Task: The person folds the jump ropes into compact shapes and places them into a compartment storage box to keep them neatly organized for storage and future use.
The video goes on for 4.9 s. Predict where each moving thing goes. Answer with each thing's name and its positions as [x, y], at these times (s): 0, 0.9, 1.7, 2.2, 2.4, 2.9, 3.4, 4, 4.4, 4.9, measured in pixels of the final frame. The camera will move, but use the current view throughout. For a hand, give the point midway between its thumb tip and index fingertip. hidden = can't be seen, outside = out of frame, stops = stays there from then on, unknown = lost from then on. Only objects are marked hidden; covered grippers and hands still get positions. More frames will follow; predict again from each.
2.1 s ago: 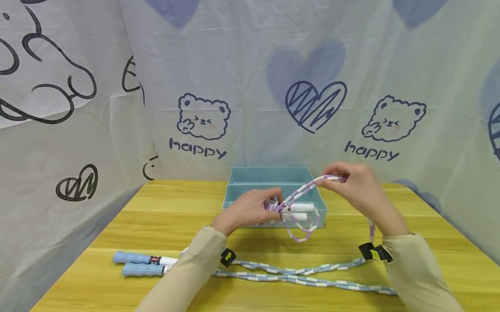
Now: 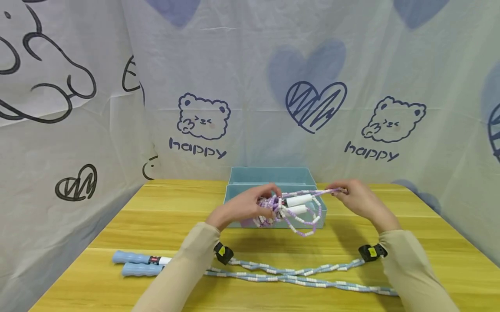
purple and white beaded jump rope: [277, 206] [266, 186] [269, 192] [277, 205] [280, 209] [286, 217] [285, 214] [279, 193] [276, 188] [277, 193]
left hand: [276, 205] [265, 181] [269, 193] [278, 204] [280, 209] [289, 212] [286, 210] [279, 191] stops
right hand: [324, 190] [318, 203] [289, 207] [290, 189] [293, 187] [301, 188] [308, 181] [307, 180] [302, 182] [299, 186]

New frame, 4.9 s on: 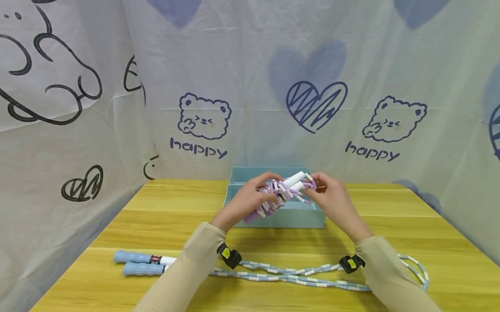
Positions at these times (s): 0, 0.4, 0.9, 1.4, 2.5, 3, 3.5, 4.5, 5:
purple and white beaded jump rope: [277, 192] [273, 199] [274, 201] [274, 203] [263, 180] [262, 182] [265, 176] [258, 173] [260, 176]
left hand: [278, 187] [275, 188] [275, 189] [276, 190] [260, 169] [255, 172] [263, 168] [259, 172] [259, 174]
right hand: [300, 185] [300, 179] [299, 184] [301, 190] [276, 196] [260, 205] [259, 201] [267, 198] [298, 177]

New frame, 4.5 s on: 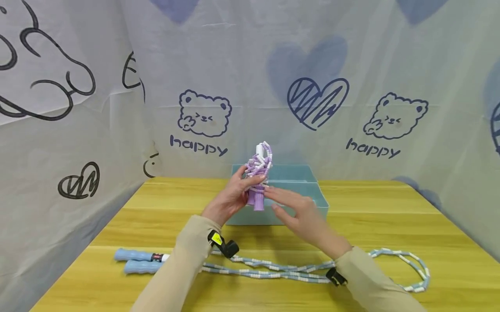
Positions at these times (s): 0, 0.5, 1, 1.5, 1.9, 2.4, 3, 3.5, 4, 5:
purple and white beaded jump rope: [259, 172] [259, 175] [257, 176] [261, 156] [274, 161] [281, 176] [280, 180] stops
left hand: [259, 170] [260, 172] [259, 174] [257, 156] [268, 162] [275, 175] [273, 178] [270, 165] [253, 174] [238, 188]
right hand: [268, 197] [299, 175] [293, 182] unknown

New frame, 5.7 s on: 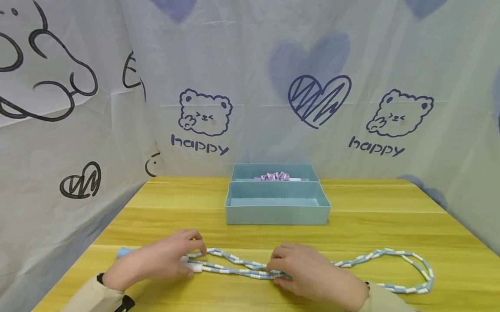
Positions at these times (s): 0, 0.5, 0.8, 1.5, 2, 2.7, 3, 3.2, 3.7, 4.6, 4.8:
blue and white beaded jump rope: [262, 270] [260, 271] [259, 261] [260, 254] [264, 232] [279, 201] [287, 181] [292, 174] [293, 191] [292, 205] [289, 205]
left hand: [202, 259] [190, 265] [188, 262] [197, 255] [201, 243] [224, 220] [236, 208] [249, 201] [285, 206] [289, 217] [287, 216]
right hand: [268, 271] [273, 274] [282, 258] [297, 245] [321, 226] [338, 194] [335, 183] [324, 185] [295, 196] [287, 208] [291, 202]

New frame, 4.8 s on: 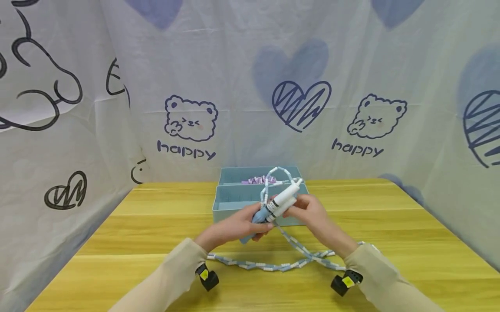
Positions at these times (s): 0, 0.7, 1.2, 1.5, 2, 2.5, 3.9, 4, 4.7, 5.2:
blue and white beaded jump rope: [276, 206] [274, 222] [272, 215] [274, 213] [273, 217] [269, 206] [271, 203] [273, 204] [275, 211] [272, 215]
left hand: [273, 216] [261, 226] [259, 220] [259, 218] [256, 219] [258, 214] [266, 210] [267, 212] [261, 219] [267, 220]
right hand: [276, 202] [288, 196] [293, 190] [305, 189] [294, 195] [308, 185] [266, 221] [262, 221] [267, 240] [266, 225]

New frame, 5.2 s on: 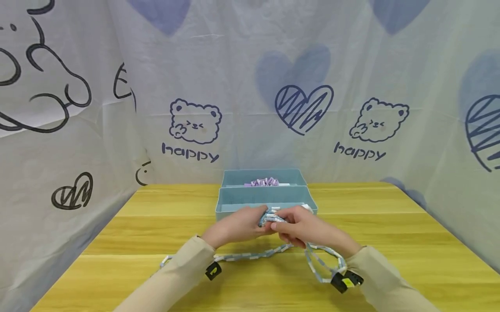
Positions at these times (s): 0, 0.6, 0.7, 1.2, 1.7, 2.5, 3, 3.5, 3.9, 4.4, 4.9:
blue and white beaded jump rope: [275, 217] [280, 227] [279, 227] [280, 226] [286, 228] [291, 225] [279, 211] [271, 198] [265, 188] [255, 180] [257, 187]
left hand: [269, 222] [265, 230] [264, 231] [266, 227] [268, 229] [277, 222] [269, 214] [262, 204] [256, 195] [250, 188] [252, 194]
right hand: [269, 226] [289, 213] [292, 210] [296, 191] [305, 178] [310, 171] [316, 180] [319, 185] [310, 196] [294, 228] [284, 235]

